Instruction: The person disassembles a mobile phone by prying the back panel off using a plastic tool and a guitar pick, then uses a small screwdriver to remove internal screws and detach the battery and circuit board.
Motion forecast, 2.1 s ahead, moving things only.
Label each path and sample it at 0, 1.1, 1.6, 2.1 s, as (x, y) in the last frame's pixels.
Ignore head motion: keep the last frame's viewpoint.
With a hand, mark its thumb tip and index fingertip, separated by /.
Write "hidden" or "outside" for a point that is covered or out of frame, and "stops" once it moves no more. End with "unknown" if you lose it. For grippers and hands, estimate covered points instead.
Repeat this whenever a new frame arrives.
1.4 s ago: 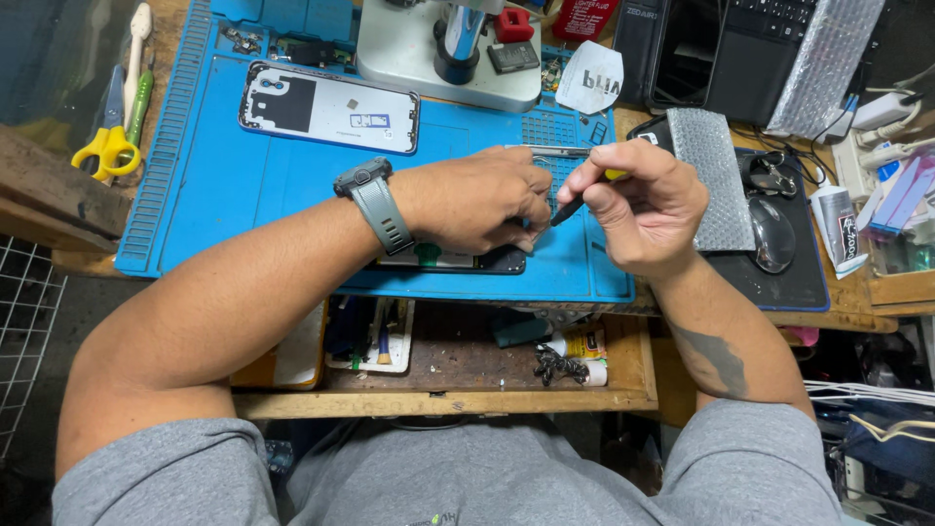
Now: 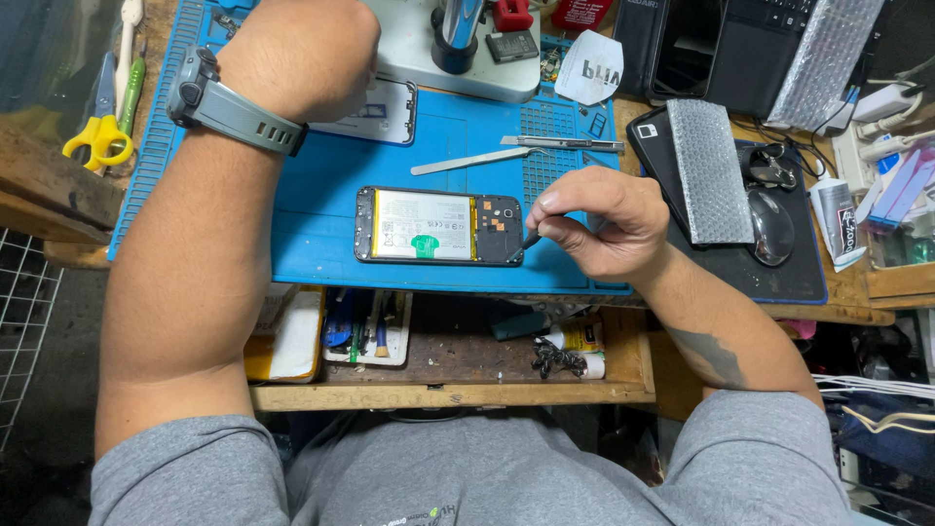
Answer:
left hand: (351, 64)/(343, 56) (439, 128)/(413, 107) (480, 172)/(464, 152) (474, 167)/(463, 148)
right hand: (538, 228)/(543, 206) (532, 241)/(542, 221) (532, 261)/(540, 229) (537, 248)/(541, 233)

